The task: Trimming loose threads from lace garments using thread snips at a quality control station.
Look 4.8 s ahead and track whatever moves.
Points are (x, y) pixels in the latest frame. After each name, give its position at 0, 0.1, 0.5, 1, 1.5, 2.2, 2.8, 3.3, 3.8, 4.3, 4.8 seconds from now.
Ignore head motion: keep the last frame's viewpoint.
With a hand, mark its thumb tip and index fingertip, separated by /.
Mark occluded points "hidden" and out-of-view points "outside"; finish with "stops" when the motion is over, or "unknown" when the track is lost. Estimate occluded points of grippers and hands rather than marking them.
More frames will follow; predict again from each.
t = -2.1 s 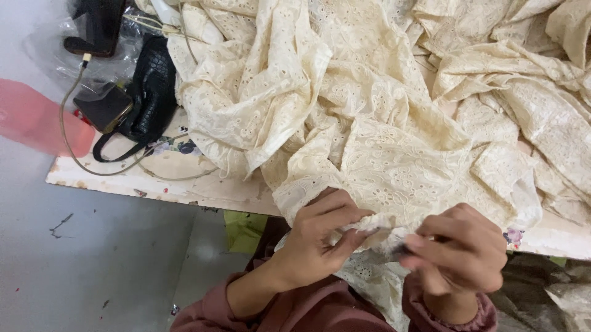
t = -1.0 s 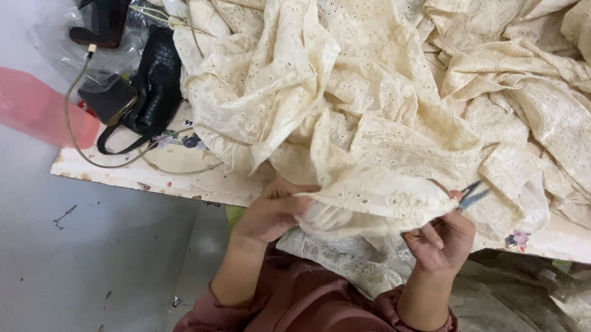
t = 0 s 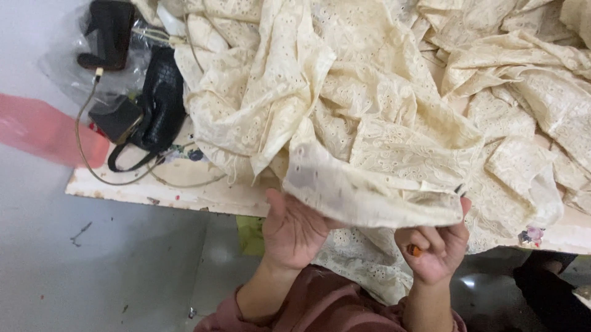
cream eyelet lace garment: (356, 171) (357, 172) (349, 175) (346, 178) (328, 160) (315, 116) (328, 163) (337, 179) (352, 190) (316, 180) (331, 174)
dark thread snips: (439, 219) (475, 213) (491, 238) (476, 219) (465, 190) (421, 111) (447, 162) (431, 146) (521, 272) (439, 207) (466, 223)
left hand: (278, 196)/(291, 199) (314, 200)/(316, 201) (304, 200)/(307, 184) (291, 189)/(289, 222) (317, 145)/(288, 111) (228, 170)/(232, 147) (325, 117)/(337, 119) (346, 157)/(345, 162) (330, 142)/(304, 69) (352, 222)/(342, 222) (328, 176)/(319, 169)
right hand: (467, 203)/(460, 203) (460, 217)/(457, 206) (462, 212)/(456, 207) (453, 196)/(445, 211) (436, 175)/(441, 163) (398, 118)/(416, 74) (409, 159)/(409, 133) (395, 163)/(396, 146) (495, 224)/(498, 222) (414, 209)/(402, 171) (414, 215)/(417, 212)

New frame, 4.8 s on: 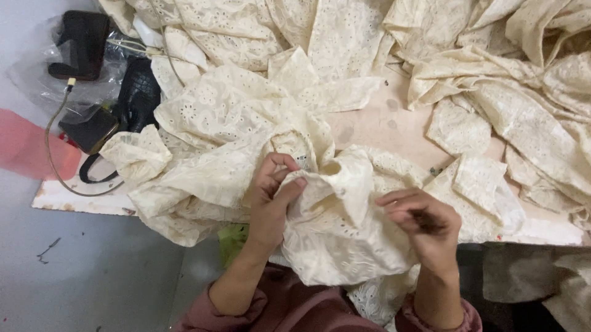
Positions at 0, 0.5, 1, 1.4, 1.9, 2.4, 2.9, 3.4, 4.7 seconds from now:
cream eyelet lace garment: (305, 180) (300, 187) (307, 190) (288, 182) (292, 181) (291, 182) (301, 196) (303, 174) (295, 183)
dark thread snips: (427, 219) (422, 216) (412, 215) (438, 199) (390, 222) (415, 227) (546, 199) (463, 222) (436, 241)
left hand: (302, 181)/(294, 175) (296, 183)/(292, 171) (328, 270)/(306, 204) (345, 218)/(347, 227) (350, 224)/(355, 224) (355, 233)/(361, 227) (298, 221)/(288, 228) (329, 221)/(322, 210) (340, 228)/(336, 239)
right hand: (382, 215)/(384, 212) (387, 205)/(387, 200) (378, 196)/(382, 191) (425, 201)/(429, 184) (393, 226)/(390, 214) (402, 222)/(396, 222) (528, 173)/(521, 190) (426, 213)/(417, 225) (411, 237)/(409, 225)

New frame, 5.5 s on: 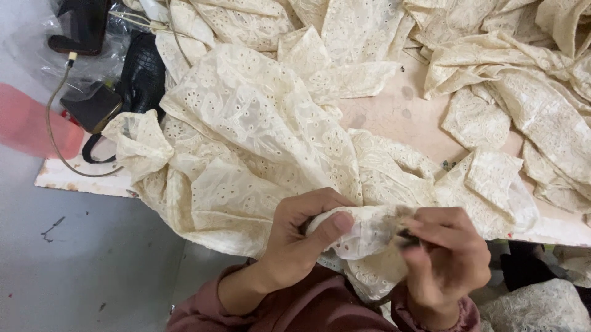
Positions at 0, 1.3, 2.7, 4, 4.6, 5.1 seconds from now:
cream eyelet lace garment: (300, 166) (300, 170) (306, 165) (301, 168) (346, 195) (345, 181)
dark thread snips: (411, 240) (442, 225) (407, 231) (408, 227) (584, 205) (560, 207)
left hand: (349, 217)/(361, 218) (332, 208)/(359, 215) (351, 218)/(338, 202) (361, 216)/(351, 198) (304, 190)/(297, 186) (366, 205)/(378, 194)
right hand: (393, 252)/(409, 227) (412, 213)/(402, 209) (401, 238)/(412, 224) (389, 236)/(409, 185) (580, 181)/(539, 201) (516, 176)/(509, 189)

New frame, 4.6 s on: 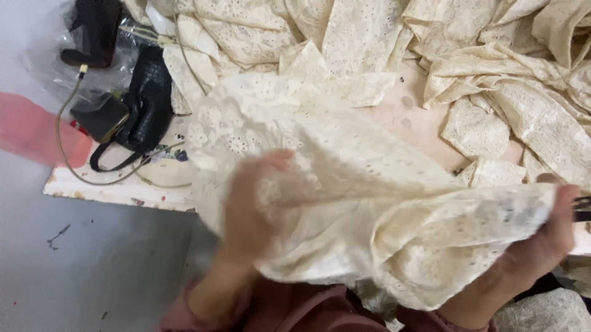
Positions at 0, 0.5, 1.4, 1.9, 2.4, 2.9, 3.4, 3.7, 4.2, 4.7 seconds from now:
cream eyelet lace garment: (346, 198) (346, 186) (320, 171) (323, 169) (319, 170) (317, 169) (319, 172) (319, 169) (318, 167) (315, 166)
dark thread snips: (580, 208) (557, 210) (428, 184) (460, 243) (393, 221) (382, 215) (391, 241) (423, 214) (375, 217) (405, 219)
left hand: (306, 193)/(298, 190) (366, 209)/(378, 198) (329, 213)/(337, 213) (361, 221)/(362, 213) (354, 215)/(350, 214) (356, 216)/(355, 213) (357, 220)/(364, 219) (355, 220)/(360, 219) (350, 223)/(353, 213) (350, 224)/(352, 215)
right hand: (575, 185)/(536, 205) (513, 180)/(507, 193) (411, 176)/(422, 161) (415, 243)/(412, 243) (382, 224)/(398, 213) (386, 216)/(395, 212) (360, 217)/(376, 203) (394, 201)/(394, 216) (369, 224)/(387, 211) (392, 224)/(399, 204)

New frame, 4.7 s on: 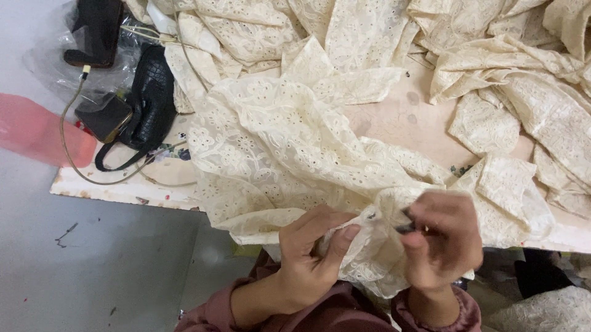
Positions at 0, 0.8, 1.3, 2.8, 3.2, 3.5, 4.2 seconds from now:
cream eyelet lace garment: (319, 171) (322, 173) (323, 176) (313, 193) (309, 197) (303, 194) (306, 180)
dark thread snips: (411, 224) (455, 246) (446, 267) (439, 214) (368, 269) (410, 231) (392, 248)
left hand: (354, 229)/(356, 220) (369, 245)/(366, 234) (351, 236)/(348, 250) (294, 252)/(299, 226) (307, 262)/(291, 261) (271, 245)/(274, 238) (288, 254)/(299, 246)
right hand: (397, 229)/(405, 209) (412, 233)/(409, 227) (419, 267)/(420, 255) (432, 221)/(410, 224) (374, 275)/(361, 241) (397, 203)/(393, 201) (374, 233)/(382, 215)

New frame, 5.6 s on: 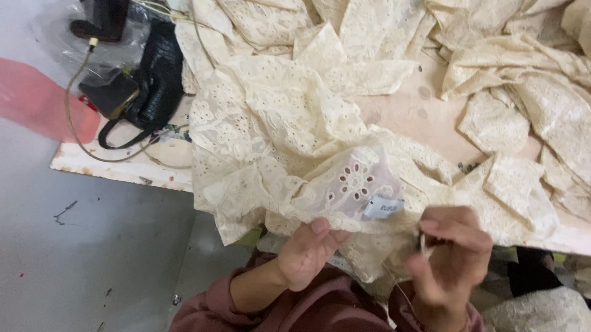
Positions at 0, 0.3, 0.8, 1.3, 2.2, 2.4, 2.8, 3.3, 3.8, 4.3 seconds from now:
cream eyelet lace garment: (314, 166) (317, 172) (317, 171) (317, 168) (318, 168) (319, 169) (322, 169) (330, 166) stops
dark thread snips: (423, 242) (390, 228) (395, 228) (396, 231) (423, 268) (422, 270) (401, 261) (442, 292) (395, 223) (427, 246)
left hand: (315, 240)/(318, 236) (321, 238)/(341, 238) (314, 240)/(326, 252) (315, 236)/(322, 256) (331, 217)/(320, 250) (331, 217)/(364, 199) (336, 213)/(346, 219) (350, 218)/(363, 198) (335, 216)/(341, 225) (307, 195)/(311, 223)
right hand: (404, 267)/(429, 232) (375, 231)/(397, 225) (383, 230)/(403, 226) (388, 238)/(400, 233) (387, 261)/(390, 245) (393, 251)/(395, 238) (389, 239)/(395, 223) (396, 260)/(408, 253) (379, 231)/(396, 221) (415, 212)/(421, 212)

